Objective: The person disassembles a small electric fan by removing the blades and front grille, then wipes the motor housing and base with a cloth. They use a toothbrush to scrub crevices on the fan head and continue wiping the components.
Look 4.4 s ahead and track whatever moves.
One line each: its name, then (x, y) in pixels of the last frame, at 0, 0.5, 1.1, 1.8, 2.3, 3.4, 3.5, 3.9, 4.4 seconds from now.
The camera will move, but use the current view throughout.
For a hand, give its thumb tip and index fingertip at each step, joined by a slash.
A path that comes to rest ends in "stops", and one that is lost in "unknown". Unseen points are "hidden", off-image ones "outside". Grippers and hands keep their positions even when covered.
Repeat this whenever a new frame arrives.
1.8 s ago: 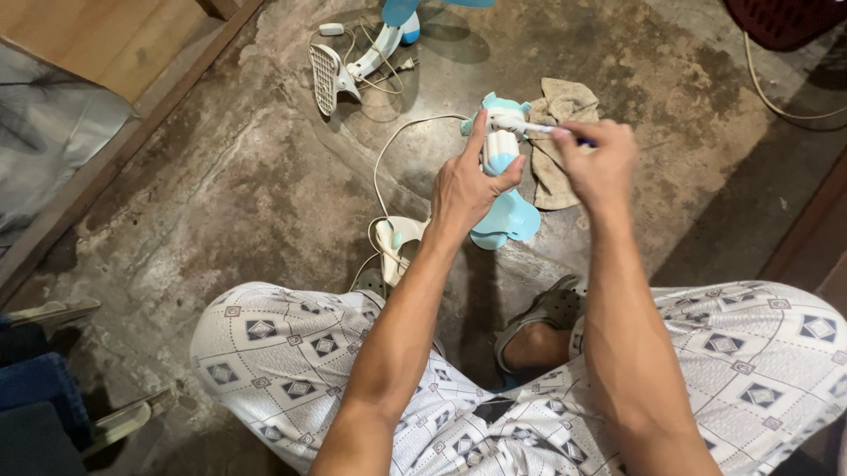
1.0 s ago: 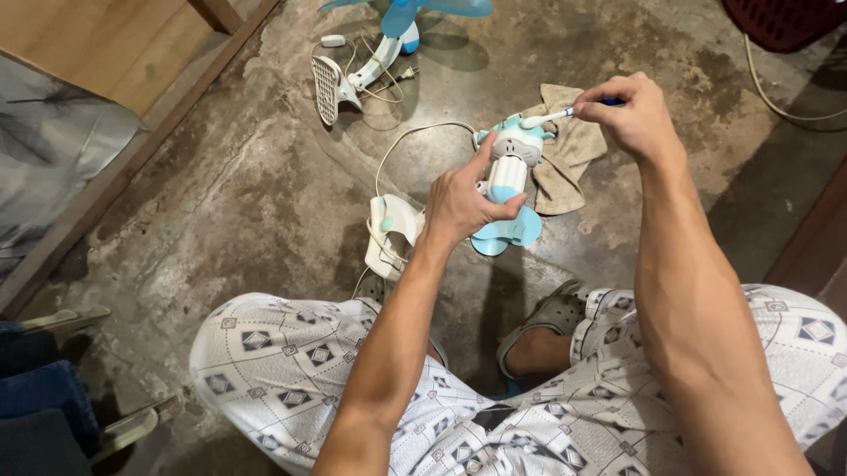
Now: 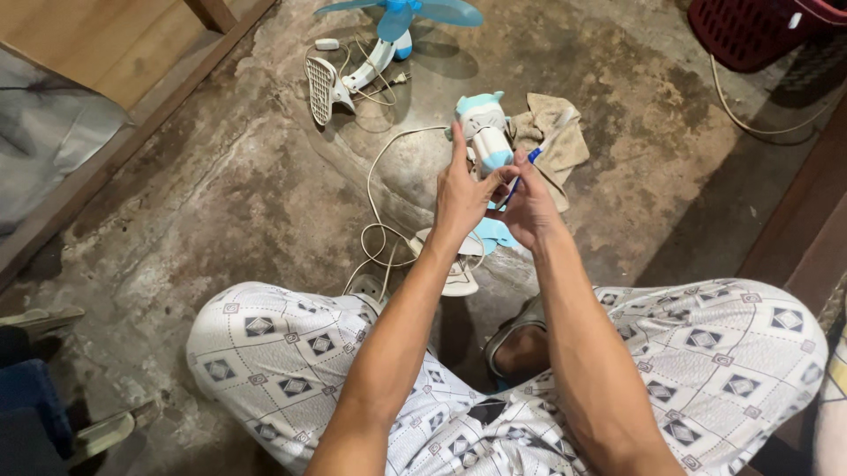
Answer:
white and teal bladeless clip fan: (492, 151) (527, 137) (510, 157) (482, 168) (463, 166) (465, 167) (466, 167) (468, 168) (474, 175)
blue and white toothbrush: (536, 153) (596, 133) (569, 145) (530, 173) (534, 158) (517, 147) stops
left hand: (514, 174)/(453, 129) (485, 143)/(446, 118) (492, 166)/(498, 156) (475, 150)/(496, 159) (459, 143)/(468, 154) (486, 160)/(446, 166) (486, 160)/(443, 165) (489, 161)/(443, 166) (492, 177)/(452, 171)
right hand: (523, 152)/(497, 166) (547, 128)/(534, 129) (533, 132)/(491, 151) (501, 161)/(491, 188) (508, 180)/(509, 178) (522, 150)/(544, 149) (523, 150)/(546, 149) (525, 154)/(544, 155) (517, 158)/(542, 151)

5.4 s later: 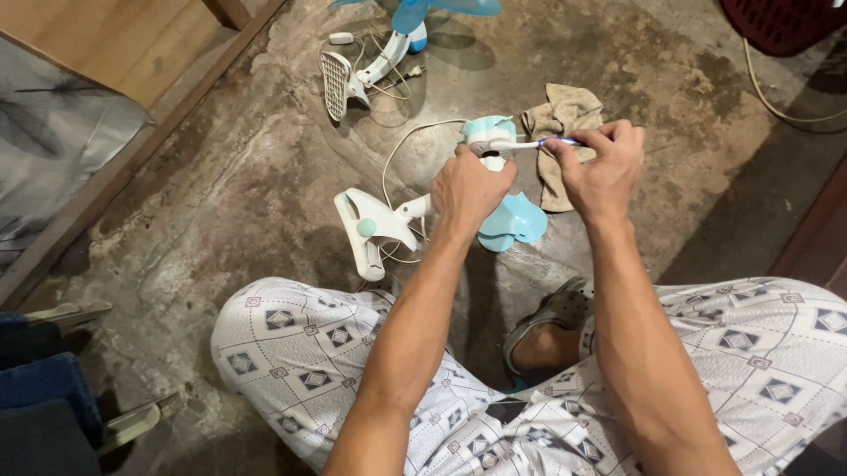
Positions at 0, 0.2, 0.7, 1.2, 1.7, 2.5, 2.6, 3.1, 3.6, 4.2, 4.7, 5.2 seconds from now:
white and teal bladeless clip fan: (490, 165) (489, 162) (473, 167) (464, 163) (454, 166) (466, 152) (468, 150) (478, 154) (485, 161) (485, 173) (482, 172) (469, 162)
blue and white toothbrush: (540, 143) (529, 145) (526, 162) (514, 162) (570, 142) (566, 145) (552, 158) (561, 131) (544, 140) (539, 149) (548, 144) (540, 148)
left hand: (511, 161)/(467, 158) (510, 159)/(477, 161) (475, 132)/(497, 156) (457, 126)/(493, 148) (447, 132)/(491, 147) (497, 182)/(476, 140) (505, 175)/(481, 128) (519, 183)/(491, 129) (516, 183)/(497, 138) (508, 186)/(502, 148) (506, 185)/(494, 148) (502, 174)/(476, 133)
right hand: (540, 142)/(564, 135) (532, 148)/(554, 143) (529, 162)/(535, 165) (516, 165)/(524, 172) (578, 143)/(573, 157) (577, 136)/(571, 150) (565, 136)/(572, 152) (582, 107)/(583, 115) (559, 116)/(565, 122) (559, 122)/(565, 131) stops

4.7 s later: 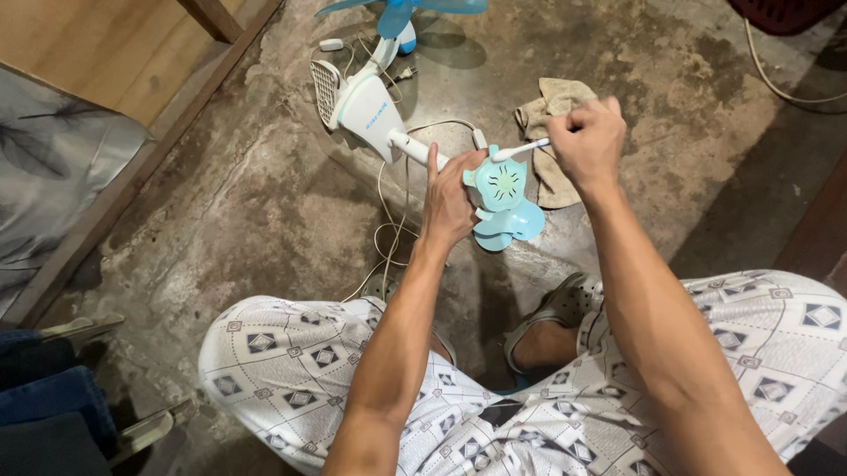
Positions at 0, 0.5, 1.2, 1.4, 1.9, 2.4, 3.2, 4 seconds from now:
white and teal bladeless clip fan: (474, 176) (459, 167) (469, 171) (479, 176) (482, 179) (484, 183) (457, 160) (443, 157)
left hand: (499, 188)/(485, 151) (494, 177)/(466, 137) (499, 175)/(477, 139) (504, 184)/(494, 150) (500, 185)/(493, 147) (506, 191)/(494, 154) (506, 188)/(473, 141) (477, 184)/(454, 140)
right hand: (553, 123)/(564, 135) (558, 122)/(563, 133) (558, 118)/(561, 135) (557, 126)/(569, 136) (560, 129)/(567, 150) (563, 128)/(567, 150) (558, 130)/(557, 154) (568, 112)/(566, 139)

